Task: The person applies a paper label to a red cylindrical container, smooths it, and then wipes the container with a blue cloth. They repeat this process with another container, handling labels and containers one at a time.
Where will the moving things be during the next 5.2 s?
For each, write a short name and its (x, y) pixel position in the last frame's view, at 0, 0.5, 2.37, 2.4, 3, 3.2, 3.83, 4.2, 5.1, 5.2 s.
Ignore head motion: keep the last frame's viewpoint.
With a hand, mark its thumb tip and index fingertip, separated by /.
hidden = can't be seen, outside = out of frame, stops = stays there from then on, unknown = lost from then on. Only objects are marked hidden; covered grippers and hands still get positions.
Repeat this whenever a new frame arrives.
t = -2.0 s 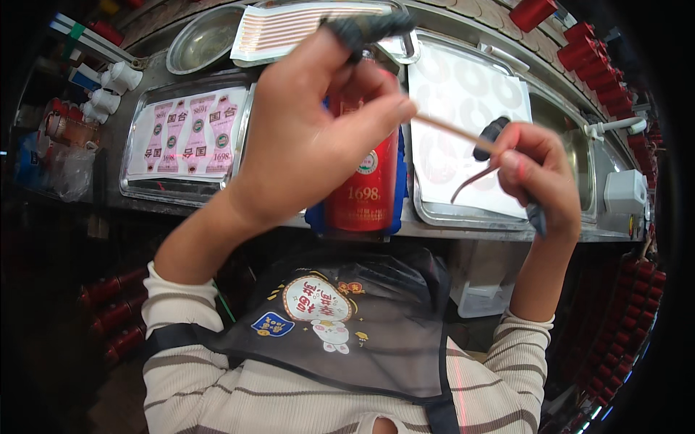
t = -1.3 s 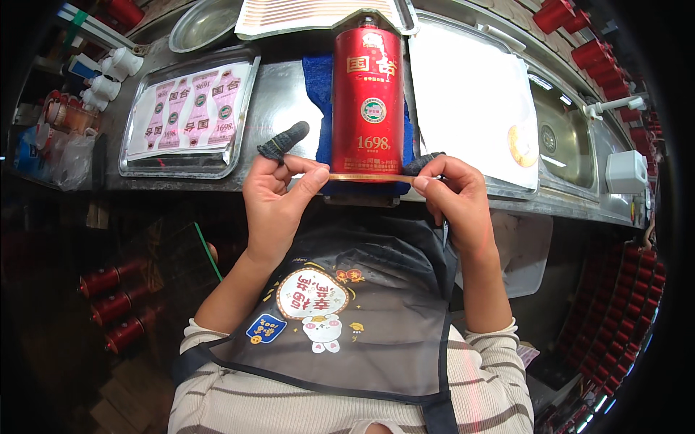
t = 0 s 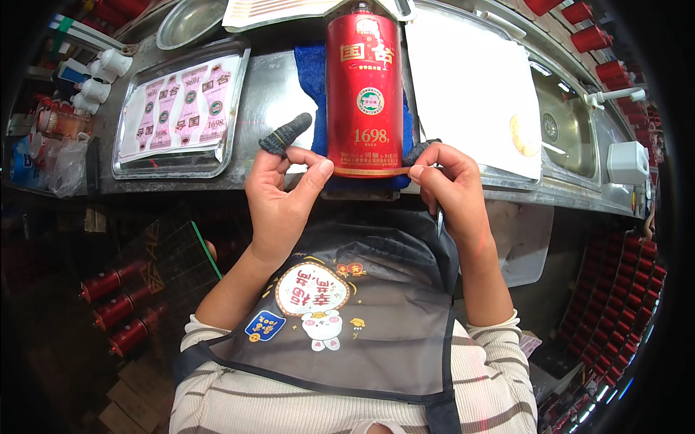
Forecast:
dark flat scraper: (440, 222) (434, 220) (421, 226) (422, 226) (426, 224) (420, 225) (414, 209) (421, 223) hidden hidden
left hand: (326, 164)/(310, 125) (327, 165)/(312, 130) (346, 165)/(318, 114) (345, 165)/(317, 114) (343, 163)/(318, 115) (344, 163)/(319, 114) (338, 154)/(326, 113) (357, 164)/(331, 115) (342, 163)/(328, 119) (343, 163)/(329, 119)
right hand: (414, 168)/(419, 175) (407, 166)/(414, 174) (390, 167)/(404, 165) (390, 167)/(404, 165) (397, 160)/(405, 164) (393, 162)/(403, 166) (396, 166)/(410, 161) (398, 169)/(415, 160) (386, 174)/(413, 163) (387, 173)/(413, 162)

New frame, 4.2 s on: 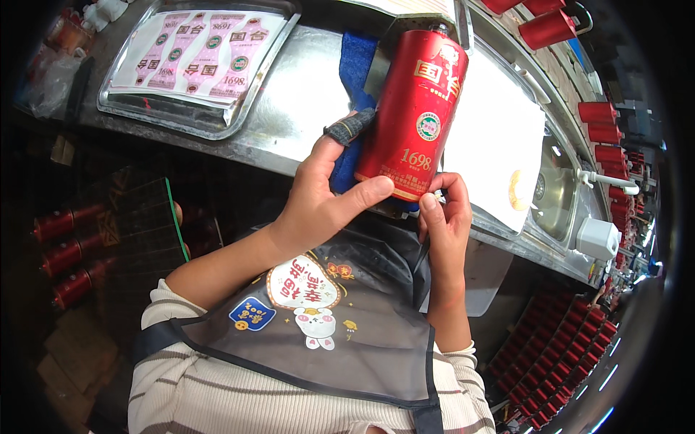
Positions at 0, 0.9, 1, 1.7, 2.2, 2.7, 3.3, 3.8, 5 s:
thin gold label strip: (402, 194) (390, 192) (390, 192) (397, 196) (394, 197) (382, 192) (403, 195) (408, 196) (396, 185)
left hand: (389, 182)/(373, 120) (372, 174)/(366, 122) (373, 174)/(366, 123) (384, 175)/(370, 118) (385, 174)/(369, 115) (354, 205)/(337, 140) (372, 177)/(359, 132) (375, 175)/(362, 136) (363, 216)/(342, 208)

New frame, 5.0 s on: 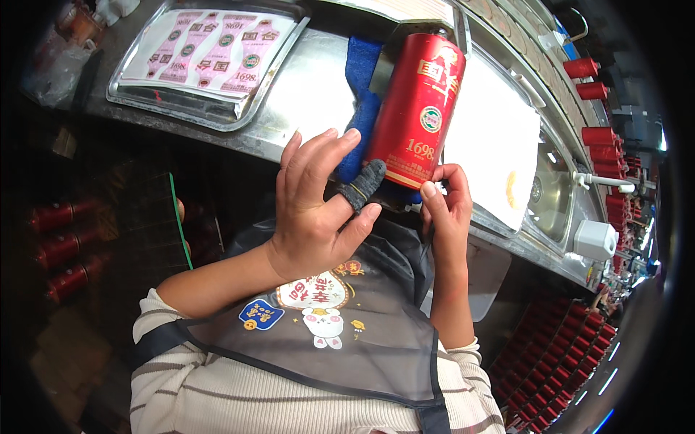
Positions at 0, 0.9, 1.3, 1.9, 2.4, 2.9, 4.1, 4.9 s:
red bottle with gold lettering: (418, 109) (399, 103) (409, 108) (413, 100) (408, 110) stops
thin gold label strip: (403, 180) (375, 170) (392, 180) (387, 178) (387, 182) (403, 184) stops
dark flat scraper: hidden hidden hidden (436, 247) hidden hidden (444, 256) (448, 263)
left hand: (371, 209)/(350, 201) (381, 180)/(391, 121) (331, 197)/(345, 167) (381, 186)/(407, 177) (340, 199)/(344, 164) (356, 192)/(386, 172) (358, 196)/(386, 172) (344, 200)/(348, 164)
right hand: (420, 184)/(433, 180) (402, 183)/(407, 174) (426, 198)/(432, 201) (416, 188)/(421, 190) (424, 197)/(427, 201) (430, 192)/(432, 196) (432, 192)/(433, 199) (436, 197)/(436, 204)

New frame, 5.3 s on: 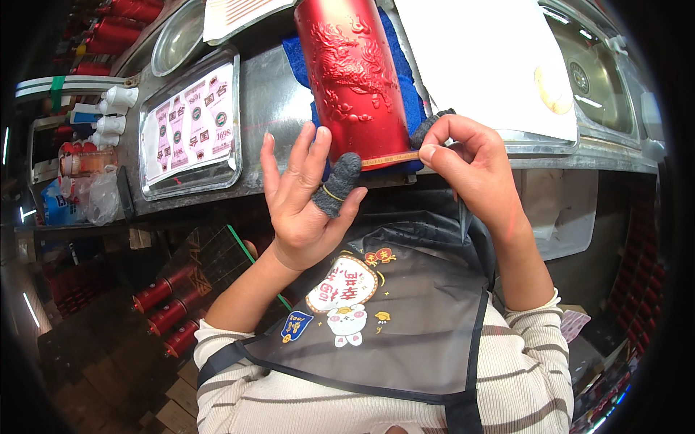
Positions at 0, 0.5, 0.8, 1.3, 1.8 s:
red bottle with gold lettering: (354, 80) (348, 65) (350, 80) (350, 80) (342, 70)
thin gold label strip: (383, 161) (402, 155) (366, 165) (363, 164) hidden
dark flat scraper: (465, 220) (460, 215) (444, 224) (410, 232) (422, 225)
left hand: (354, 189)/(349, 162) (379, 165)/(382, 140) (354, 188)/(328, 143) (351, 192)/(346, 165) (381, 165)/(386, 136)
right hand: (424, 151)/(429, 157) (417, 149)/(419, 153) (412, 148)/(415, 148) (372, 158)/(411, 134) (407, 155)/(407, 129)

